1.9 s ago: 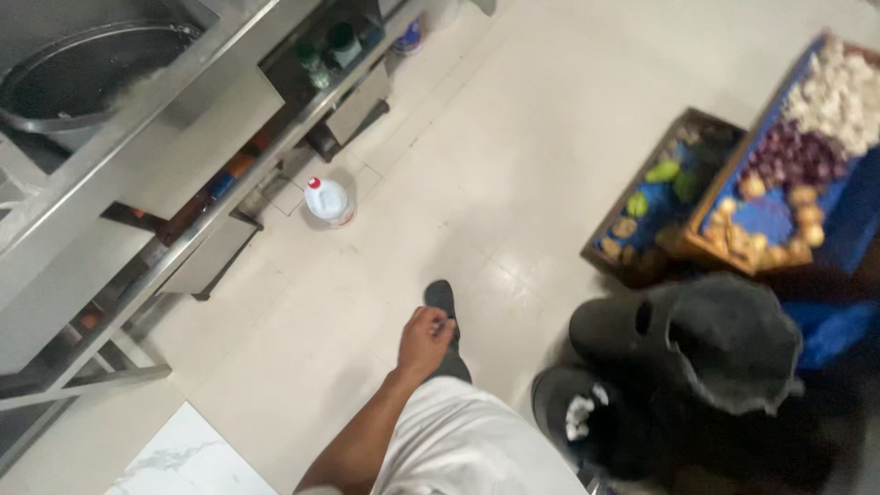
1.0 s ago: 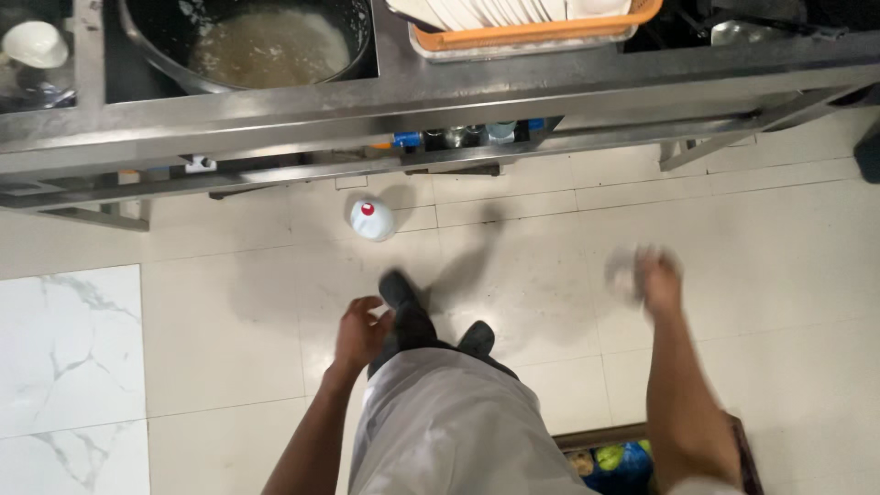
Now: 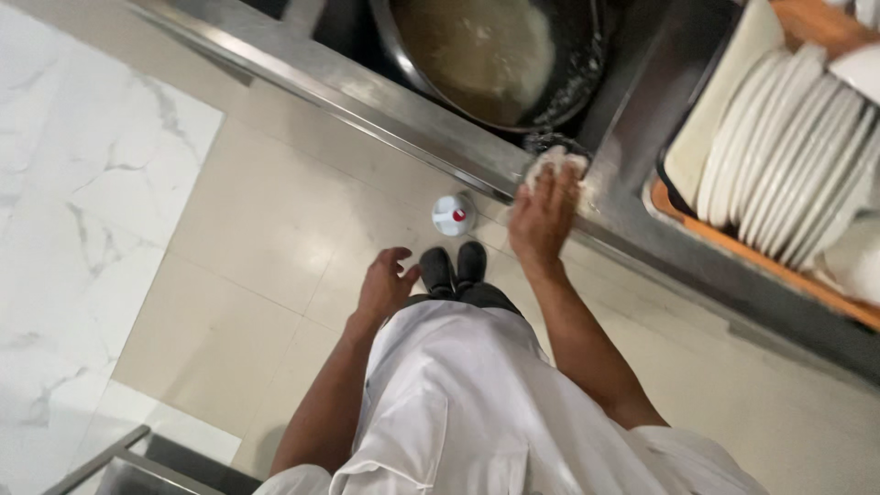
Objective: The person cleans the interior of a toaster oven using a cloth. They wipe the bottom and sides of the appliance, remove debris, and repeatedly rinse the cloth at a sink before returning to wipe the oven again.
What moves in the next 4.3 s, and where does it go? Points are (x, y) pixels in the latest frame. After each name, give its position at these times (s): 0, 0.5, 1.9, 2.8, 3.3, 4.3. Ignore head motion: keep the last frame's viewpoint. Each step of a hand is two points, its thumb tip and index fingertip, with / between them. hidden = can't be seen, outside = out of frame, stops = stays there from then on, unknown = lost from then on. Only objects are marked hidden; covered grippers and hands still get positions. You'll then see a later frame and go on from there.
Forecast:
off-white cleaning cloth: (555, 168) (554, 157) outside outside outside outside
left hand: (419, 269)/(409, 255) (390, 279)/(375, 272) (82, 193)/(81, 198) outside outside outside
right hand: (527, 189)/(549, 167) (568, 164)/(559, 134) outside outside outside outside

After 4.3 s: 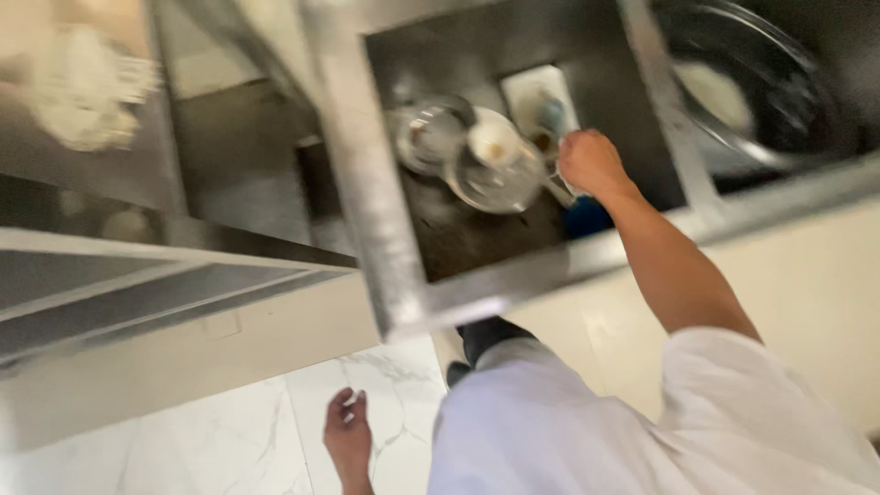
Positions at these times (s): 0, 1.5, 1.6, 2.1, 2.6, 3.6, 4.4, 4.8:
off-white cleaning cloth: (564, 168) hidden (644, 55) (689, 206) (713, 208) outside outside outside
left hand: (362, 396)/(350, 392) (477, 256)/(455, 250) (479, 258)/(457, 251) (490, 263)/(472, 260) (693, 199)/(675, 195) outside outside outside
right hand: (568, 147)/(572, 148) (627, 59)/(626, 33) (636, 90)/(639, 56) (686, 224)/(692, 192) (709, 231)/(711, 209) outside outside outside

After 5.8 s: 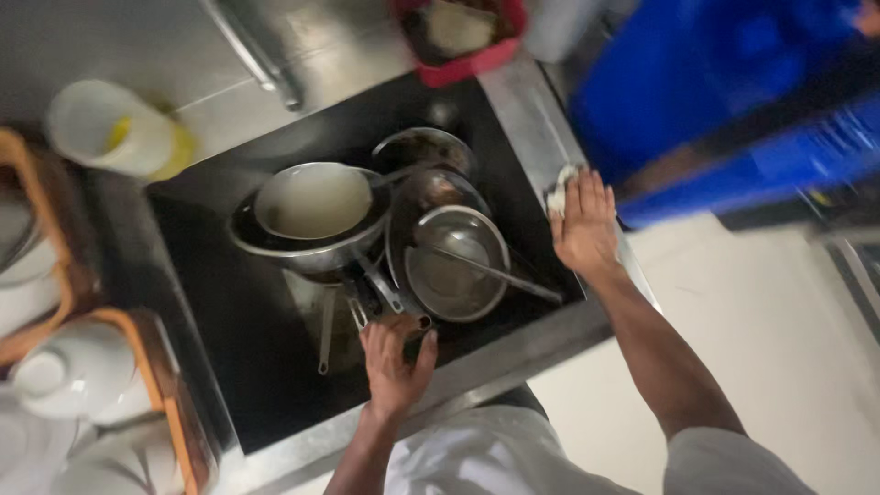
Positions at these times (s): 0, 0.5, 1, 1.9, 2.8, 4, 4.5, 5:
off-white cleaning cloth: (561, 193) (440, 142) (334, 138) (315, 137) (346, 168) (339, 124) (334, 172) (339, 161)
metal faucet lever handle: (293, 100) (290, 108) (286, 96) (268, 100) stops
left hand: (430, 331)/(415, 319) (299, 108)/(284, 109) (273, 103)/(289, 112) (273, 118)/(258, 114) (318, 112)/(340, 122) (319, 130)/(336, 134) (321, 129)/(309, 109) (306, 171)/(293, 175)
right hand: (554, 211)/(575, 176) (441, 121)/(435, 115) (337, 116)/(332, 109) (310, 105)/(314, 103) (318, 69)/(325, 89) (318, 86)/(334, 80) (327, 120)/(329, 125) (357, 157)/(349, 130)

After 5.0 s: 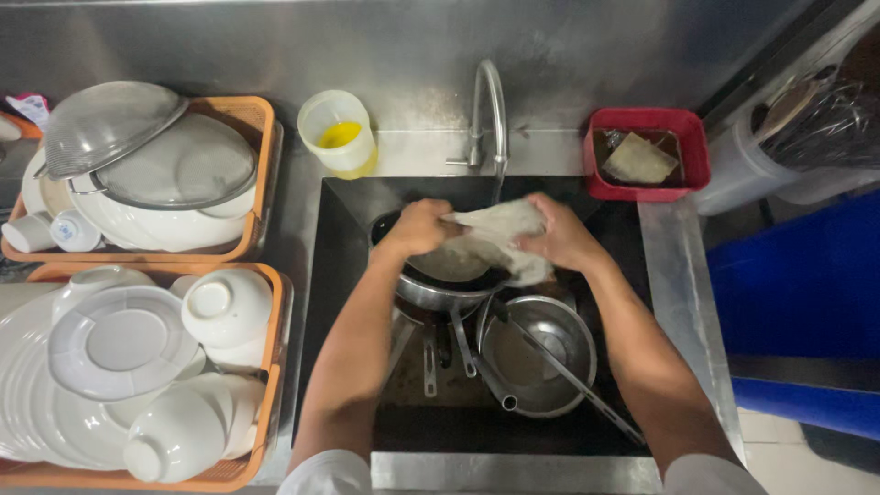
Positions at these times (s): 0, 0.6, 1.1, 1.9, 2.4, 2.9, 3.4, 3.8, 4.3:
off-white cleaning cloth: (498, 234) (492, 223) (501, 215) (506, 231) (495, 266) (506, 263) (501, 217) (484, 219) (493, 199)
left hand: (465, 230)/(450, 227) (483, 201)/(492, 205) (498, 196)/(496, 186) (470, 202)/(486, 215) (497, 254)/(505, 245) (506, 284)/(496, 271) (510, 231)/(501, 210) (478, 187)/(490, 198) (505, 220)/(505, 205)
right hand: (517, 238)/(520, 214) (482, 203)/(489, 212) (495, 221)/(502, 195) (505, 211)/(516, 205) (487, 247)/(496, 225) (486, 220)/(476, 198) (513, 193)/(513, 194) (492, 187)/(491, 180) (477, 194)/(478, 165)

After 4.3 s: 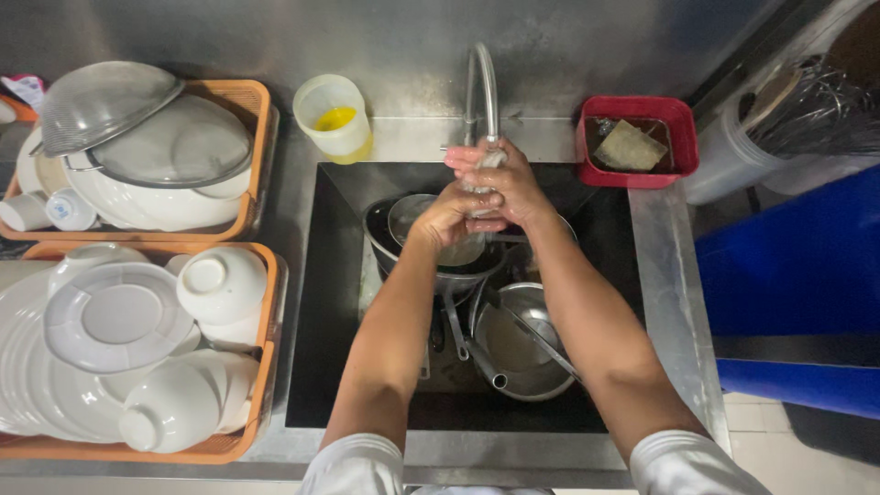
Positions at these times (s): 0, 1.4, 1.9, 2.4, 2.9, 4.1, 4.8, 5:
off-white cleaning cloth: (485, 179) (550, 274) (522, 276) (414, 313) (335, 406) outside outside outside
left hand: (497, 200)/(497, 187) (444, 160)/(436, 146) (470, 207)/(450, 168) (440, 323)/(431, 327) (361, 440)/(327, 407) outside outside outside
right hand: (470, 173)/(471, 145) (522, 227)/(530, 240) (515, 230)/(515, 237) (375, 268)/(388, 292) (393, 307)/(413, 287) outside outside outside

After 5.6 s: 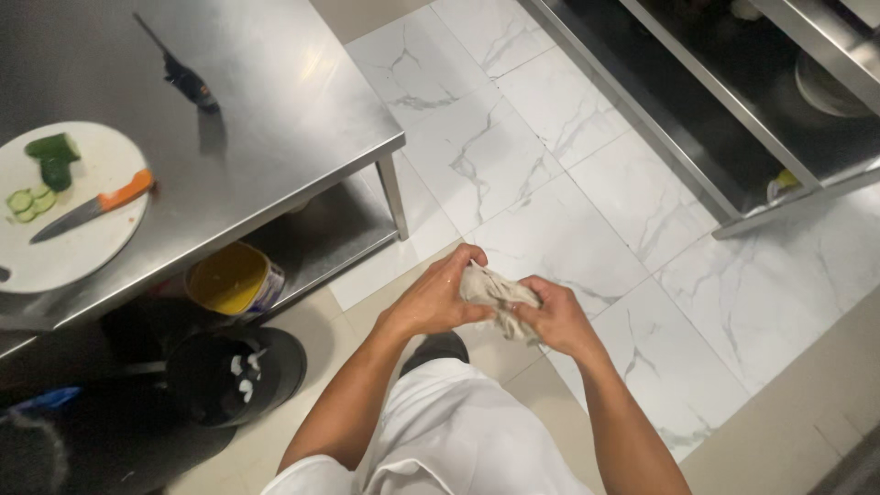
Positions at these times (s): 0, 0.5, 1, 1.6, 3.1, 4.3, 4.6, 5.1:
off-white cleaning cloth: (498, 298) (579, 111) outside outside outside outside outside outside
left hand: (483, 303)/(473, 264) (574, 104)/(574, 94) outside outside outside outside outside outside
right hand: (511, 303)/(515, 294) (575, 103)/(578, 113) outside outside outside outside outside outside

